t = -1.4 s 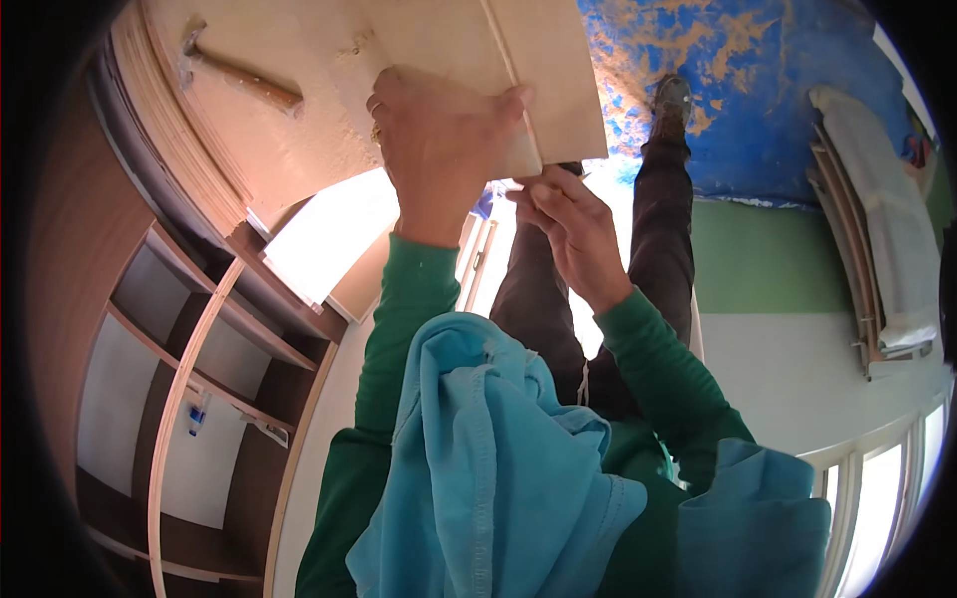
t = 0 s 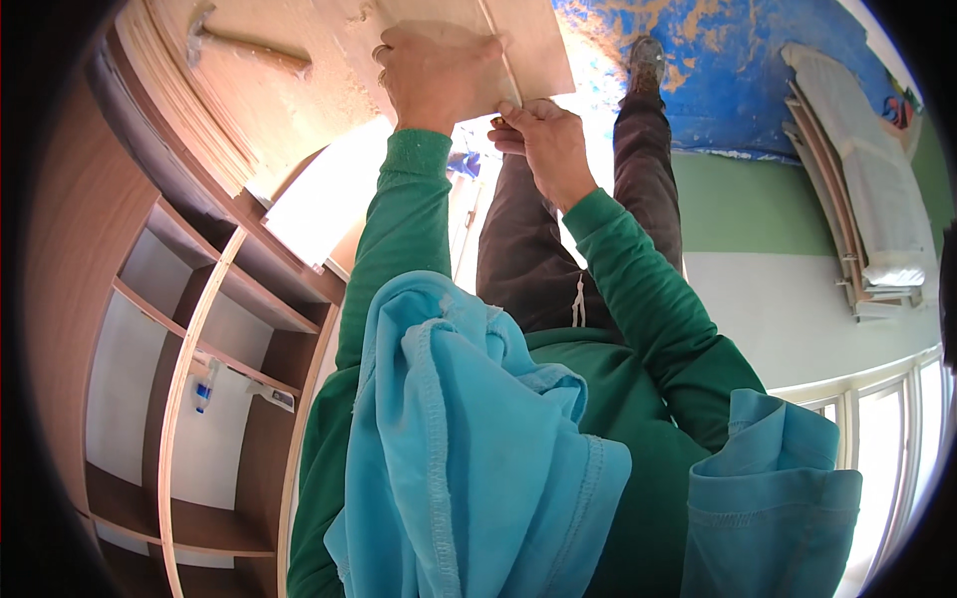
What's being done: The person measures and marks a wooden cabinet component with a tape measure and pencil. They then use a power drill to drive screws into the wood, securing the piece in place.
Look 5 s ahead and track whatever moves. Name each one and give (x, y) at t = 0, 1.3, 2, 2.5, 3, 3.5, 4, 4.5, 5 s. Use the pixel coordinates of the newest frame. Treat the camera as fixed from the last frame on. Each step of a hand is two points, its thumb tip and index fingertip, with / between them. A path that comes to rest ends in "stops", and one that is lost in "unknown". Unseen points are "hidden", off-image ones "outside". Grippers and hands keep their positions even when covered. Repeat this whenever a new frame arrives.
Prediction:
long plywood strip: (441, 12) (447, 13) (452, 1) outside stops
small orange pencil: (498, 123) (499, 119) (638, 179) (727, 270) (807, 221) (856, 174) hidden hidden hidden
left hand: (506, 46)/(397, 49) (505, 46)/(404, 44) (509, 36)/(405, 34) (509, 27)/(400, 24) (511, 33)/(412, 28) (508, 31)/(409, 37) (496, 76)/(426, 77) unknown
right hand: (508, 105)/(501, 119) (507, 103)/(503, 115) (656, 164)/(644, 161) (709, 277)/(730, 251) (791, 237)/(794, 222) (837, 90)/(833, 80) unknown

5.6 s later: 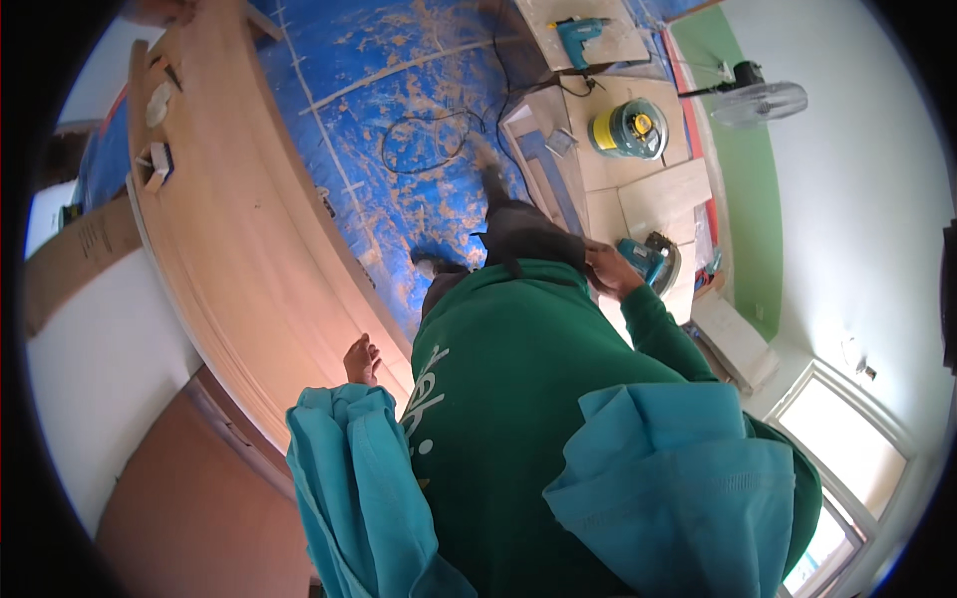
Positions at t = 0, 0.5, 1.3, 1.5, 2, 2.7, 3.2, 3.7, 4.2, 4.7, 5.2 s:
teal power drill: (579, 36) (579, 36) (580, 46) (589, 36) (559, 135) (446, 478) (438, 470) (443, 475) (438, 473) stops
long plywood strip: (266, 217) (266, 217) (266, 217) (266, 217) (266, 217) (266, 217) (266, 217) (391, 414) (387, 417) (388, 426) (413, 447)
left hand: (364, 337)/(369, 340) (427, 316)/(430, 313) (506, 389)/(513, 398) (520, 374)/(528, 377) (504, 341)/(501, 340) (464, 512)/(443, 481) (501, 492)/(496, 489) (475, 464)/(479, 460) (476, 459)/(478, 455) stops
right hand: (573, 252)/(562, 243) (575, 165)/(578, 167) (567, 75)/(593, 64) (578, 55)/(600, 57) (544, 125)/(542, 117) (483, 481)/(460, 480) (472, 494)/(457, 487) (466, 500)/(443, 499) (455, 490)/(433, 482) (452, 489)/(431, 483) (453, 494)/(433, 491)

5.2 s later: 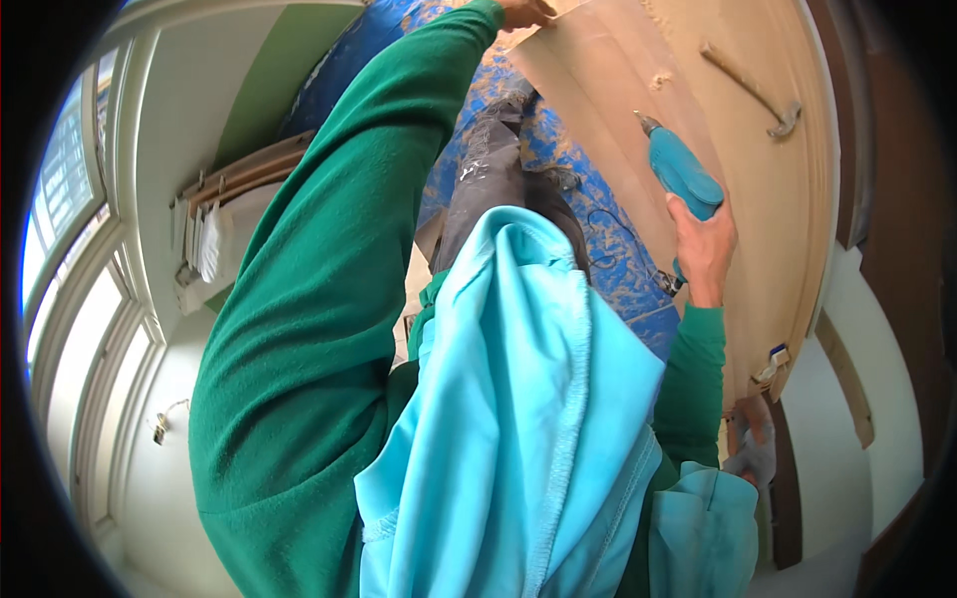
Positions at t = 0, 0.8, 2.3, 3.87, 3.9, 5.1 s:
long plywood strip: (680, 127) (679, 138) (646, 169) (715, 180) (718, 181) (735, 184)
left hand: (549, 33)/(546, 18) (547, 40)/(546, 22) (551, 44)/(528, 38) (550, 32)/(526, 13) (551, 32)/(525, 13) (593, 50)/(545, 13)

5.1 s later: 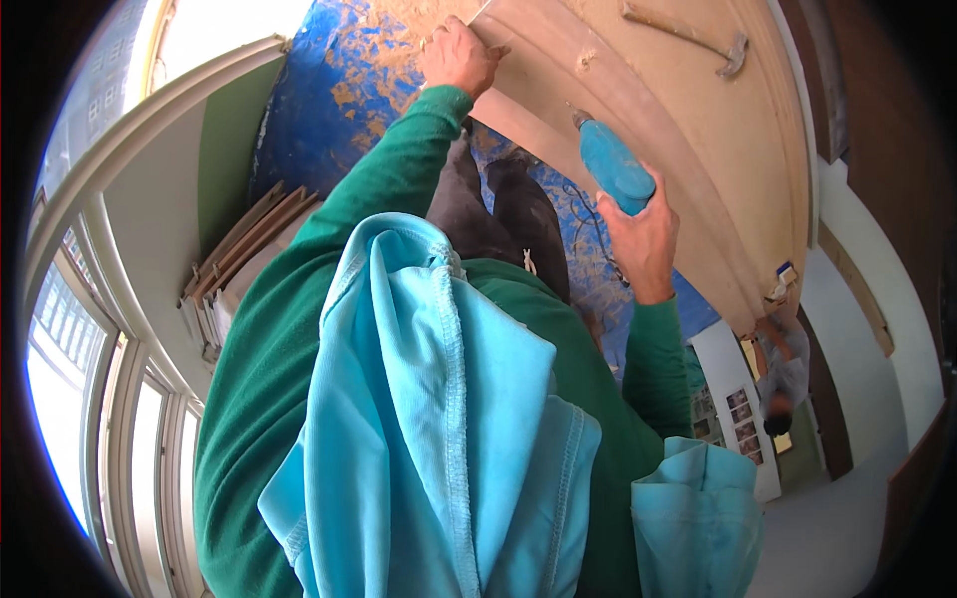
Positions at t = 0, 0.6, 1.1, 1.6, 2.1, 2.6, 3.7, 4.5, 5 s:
teal power drill: (613, 164) (610, 161) (610, 163) (609, 161) (613, 160) (611, 160) (602, 150) (634, 190) (635, 456)
left hand: (509, 50)/(450, 27) (504, 62)/(463, 50) (501, 63)/(461, 47) (501, 61)/(462, 51) (505, 60)/(462, 44) (504, 62)/(464, 50) (500, 63)/(463, 48) (494, 48)/(456, 16) (409, 126)/(398, 84)
right hand: (603, 193)/(634, 164) (598, 191)/(633, 160) (605, 196)/(641, 162) (601, 191)/(636, 161) (603, 188)/(637, 162) (599, 189)/(635, 161) (592, 180)/(625, 150) (617, 219)/(657, 197) (616, 465)/(628, 466)

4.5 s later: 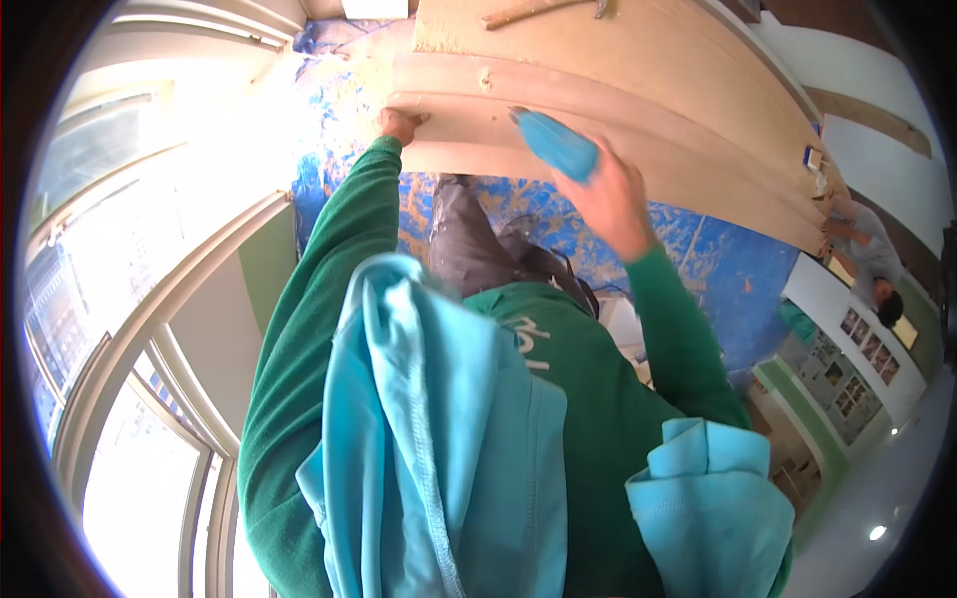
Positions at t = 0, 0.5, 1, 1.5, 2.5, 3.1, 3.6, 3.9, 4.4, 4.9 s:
teal power drill: (556, 144) (753, 414) (799, 402) (805, 388) (831, 304) (831, 269) (819, 272) (811, 276) (824, 272) (827, 262)
left hand: (430, 120)/(391, 113) (404, 215)/(376, 185) (608, 185)/(594, 160) (751, 218)/(751, 199) (804, 238)/(807, 226) (810, 233)/(810, 230) (804, 233)/(813, 221) (800, 232)/(808, 215) (806, 231)/(812, 219) (808, 233)/(809, 230)
right hand: (560, 175)/(581, 136) (737, 433)/(751, 429) (789, 402)/(792, 411) (801, 389)/(802, 397) (828, 311)/(833, 309) (829, 276)/(831, 271) (820, 278)/(816, 275) (813, 281)/(807, 278) (823, 277)/(823, 275) (827, 267)/(828, 264)

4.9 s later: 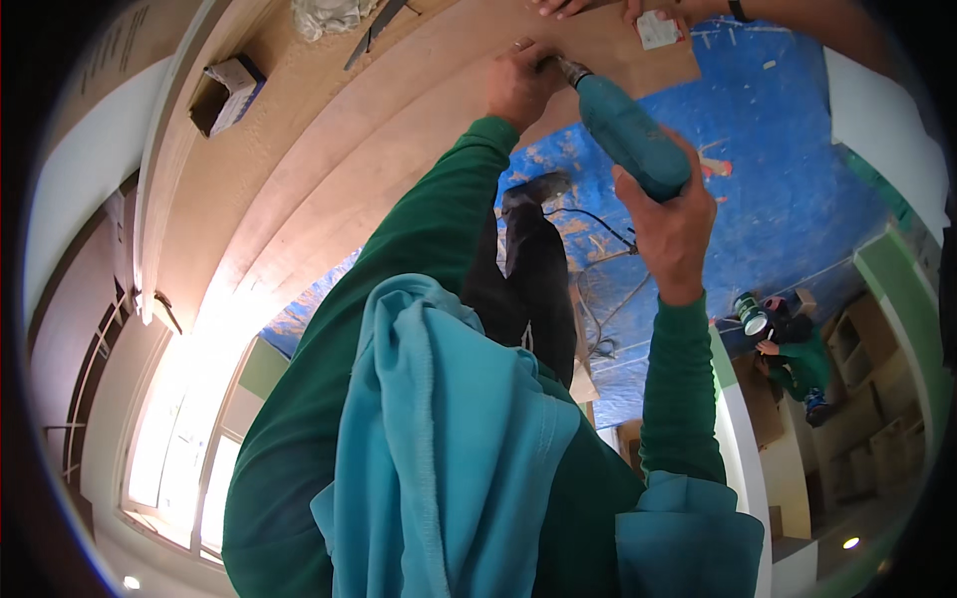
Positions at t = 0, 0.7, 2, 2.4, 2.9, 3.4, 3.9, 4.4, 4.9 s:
teal power drill: (630, 136) (609, 105) (603, 77) (595, 76) (630, 130) (504, 317) (348, 361) (248, 336) (247, 329)
left hand: (559, 66)/(557, 53) (566, 68)/(561, 54) (476, 140)/(442, 81) unknown
right hand: (621, 170)/(655, 134) (611, 145)/(639, 98) (601, 113)/(635, 72) (595, 111)/(628, 66) (617, 167)/(658, 121) (503, 347)/(532, 310) (360, 384)/(354, 354) (258, 352)/(242, 326) (257, 344)/(242, 319)

